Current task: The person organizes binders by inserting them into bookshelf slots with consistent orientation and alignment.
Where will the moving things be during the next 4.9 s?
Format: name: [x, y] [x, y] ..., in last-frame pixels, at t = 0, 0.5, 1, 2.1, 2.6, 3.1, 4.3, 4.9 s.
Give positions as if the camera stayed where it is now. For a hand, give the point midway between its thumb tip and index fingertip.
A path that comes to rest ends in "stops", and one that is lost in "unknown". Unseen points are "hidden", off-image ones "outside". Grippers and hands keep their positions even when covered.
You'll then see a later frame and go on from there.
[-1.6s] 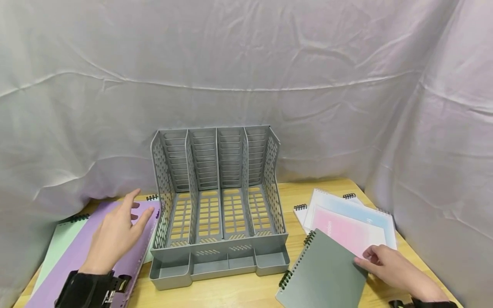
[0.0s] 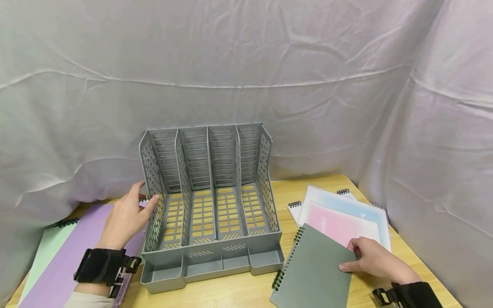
dark green spiral notebook: [314, 269] [316, 267] [318, 261] [322, 248] [324, 244] [328, 240] [336, 223] [334, 214]
right hand: [347, 261] [349, 256] [350, 241] [348, 206] [347, 206] [355, 206] [372, 194] [371, 188]

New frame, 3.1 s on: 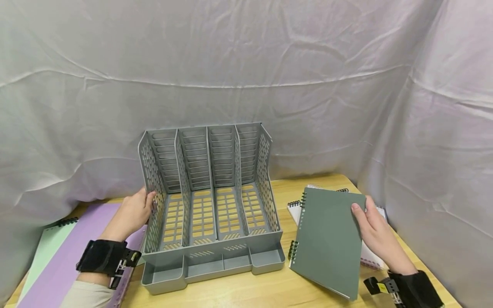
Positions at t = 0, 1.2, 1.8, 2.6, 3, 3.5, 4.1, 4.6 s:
dark green spiral notebook: [329, 239] [338, 222] [336, 214] [324, 198] [322, 190] [316, 182] [300, 176] [284, 175]
right hand: [355, 205] [372, 192] [371, 187] [359, 175] [357, 168] [351, 161] [333, 156] [314, 156]

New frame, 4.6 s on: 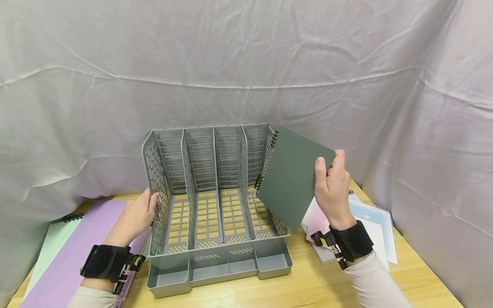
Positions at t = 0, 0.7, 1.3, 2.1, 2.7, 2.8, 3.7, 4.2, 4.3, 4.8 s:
dark green spiral notebook: [293, 177] [278, 177] [273, 179] [270, 178] [270, 182] stops
left hand: [160, 196] [159, 196] [159, 195] [159, 194] [158, 194] [158, 194] [161, 194] [162, 203] [163, 204] [161, 209]
right hand: [324, 159] [304, 159] [293, 160] [290, 163] [289, 174] [288, 174] [283, 175] [281, 177] [281, 178] [284, 184]

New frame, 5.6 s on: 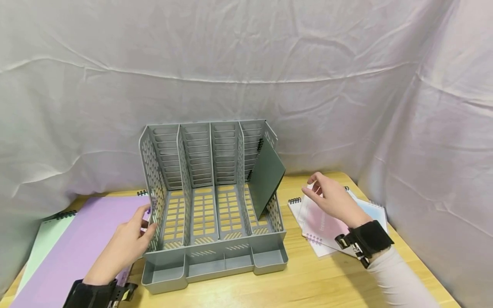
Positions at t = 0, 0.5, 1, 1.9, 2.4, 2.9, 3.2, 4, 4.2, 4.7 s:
pink gradient spiral notebook: [331, 227] [331, 227] [331, 227] [340, 231] [336, 234] [332, 234] [327, 233] [324, 230] [325, 229] [327, 233]
right hand: [306, 188] [329, 206] [344, 213] [346, 219] [344, 222] [345, 223] [342, 225] [342, 217] stops

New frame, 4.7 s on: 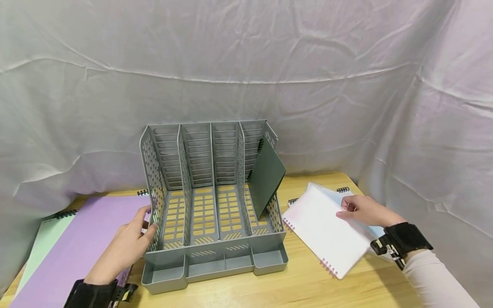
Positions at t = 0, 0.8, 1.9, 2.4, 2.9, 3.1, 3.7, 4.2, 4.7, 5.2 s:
pink gradient spiral notebook: [327, 231] [329, 228] [331, 222] [334, 220] [335, 216] [338, 213] [342, 206] [343, 199] [344, 195] [341, 190]
right hand: [342, 215] [341, 209] [342, 207] [350, 206] [353, 204] [354, 202] [361, 201] [368, 198] [370, 194] [370, 191]

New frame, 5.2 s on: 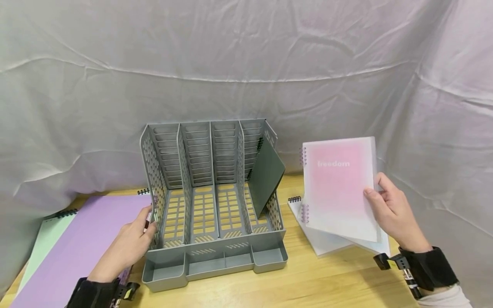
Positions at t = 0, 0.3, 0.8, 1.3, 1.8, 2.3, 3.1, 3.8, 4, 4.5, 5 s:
pink gradient spiral notebook: [340, 188] [337, 186] [337, 180] [337, 165] [326, 159] [308, 161] [279, 169] [262, 171] stops
right hand: [369, 189] [366, 188] [366, 186] [365, 178] [352, 172] [333, 173] [297, 175] [272, 176] [268, 179] [264, 186] [260, 188]

